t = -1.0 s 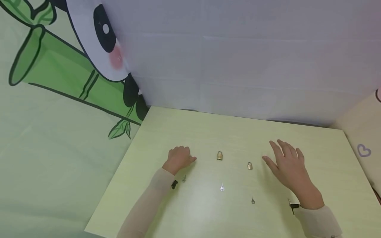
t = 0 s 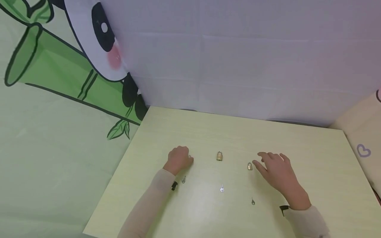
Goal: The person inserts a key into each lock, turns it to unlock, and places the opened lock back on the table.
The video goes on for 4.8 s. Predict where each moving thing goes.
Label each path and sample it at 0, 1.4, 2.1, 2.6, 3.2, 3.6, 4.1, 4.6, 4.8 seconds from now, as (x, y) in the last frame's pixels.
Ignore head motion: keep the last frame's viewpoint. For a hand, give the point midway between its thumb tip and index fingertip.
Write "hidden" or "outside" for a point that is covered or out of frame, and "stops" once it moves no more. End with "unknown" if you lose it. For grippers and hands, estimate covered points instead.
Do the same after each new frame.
small silver key: (183, 180) hidden (182, 176) (188, 168) (192, 164) (193, 163) (194, 162) hidden hidden
right hand: (250, 159) (180, 180) (179, 177) (184, 171) (187, 166) (187, 165) stops

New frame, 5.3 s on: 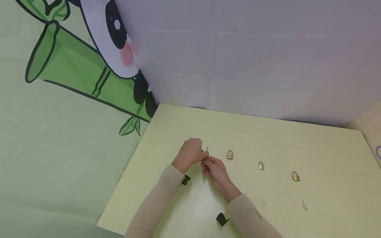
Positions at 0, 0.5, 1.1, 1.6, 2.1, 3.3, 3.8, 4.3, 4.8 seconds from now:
small brass padlock: (206, 151) (206, 151) (203, 154) (202, 158) (201, 159) hidden (197, 162) (197, 162) hidden
left hand: (196, 153) (196, 153) (194, 157) (193, 160) (192, 160) (211, 156) (222, 155) (226, 157) (225, 154)
right hand: (196, 160) (199, 160) (216, 159) (223, 160) (228, 160) (247, 169) (249, 172) (247, 172) (245, 172)

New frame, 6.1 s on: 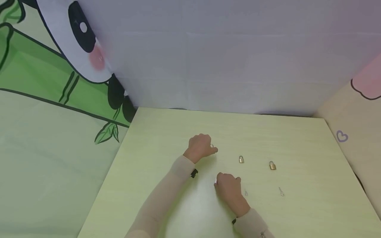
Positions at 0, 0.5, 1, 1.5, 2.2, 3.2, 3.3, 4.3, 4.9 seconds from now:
round-headed silver key: hidden (215, 180) (215, 179) (214, 172) (214, 161) (214, 158) (214, 158) (212, 157) hidden
right hand: (212, 184) (213, 183) (211, 181) (211, 173) (210, 162) (210, 158) (210, 157) (206, 158) (212, 159)

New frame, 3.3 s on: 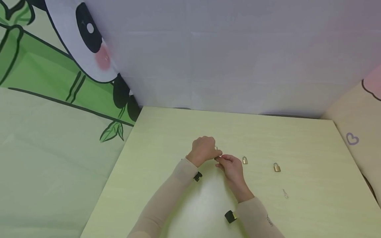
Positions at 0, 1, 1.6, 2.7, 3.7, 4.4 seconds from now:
right hand: (213, 157) (209, 158) (215, 160) (222, 155) (221, 158) (223, 159)

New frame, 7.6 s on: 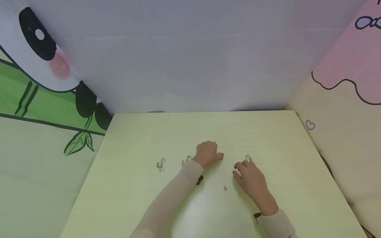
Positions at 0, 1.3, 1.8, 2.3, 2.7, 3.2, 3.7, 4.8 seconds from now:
small silver key: (225, 188) hidden hidden (222, 186) (220, 181) (221, 168) (220, 161) (218, 159)
right hand: (229, 170) (222, 187) (222, 189) (220, 188) (216, 183) (217, 170) (215, 163) (213, 160)

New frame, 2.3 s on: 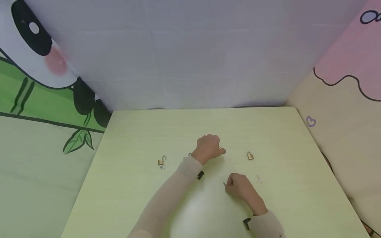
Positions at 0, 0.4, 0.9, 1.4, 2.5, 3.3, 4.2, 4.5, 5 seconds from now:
small brass padlock: (220, 148) (219, 148) (220, 148) (221, 149) (219, 149) (217, 147) (216, 155) (217, 159) (218, 160)
small silver key: (224, 184) (222, 179) (223, 166) (222, 159) (220, 157) (217, 156) hidden hidden hidden
left hand: (213, 150) (212, 149) (212, 149) (212, 150) (212, 150) (210, 150) (204, 155) (206, 158) (206, 160)
right hand: (222, 186) (219, 181) (219, 167) (218, 161) (215, 157) (212, 156) (221, 156) (219, 156) (216, 157)

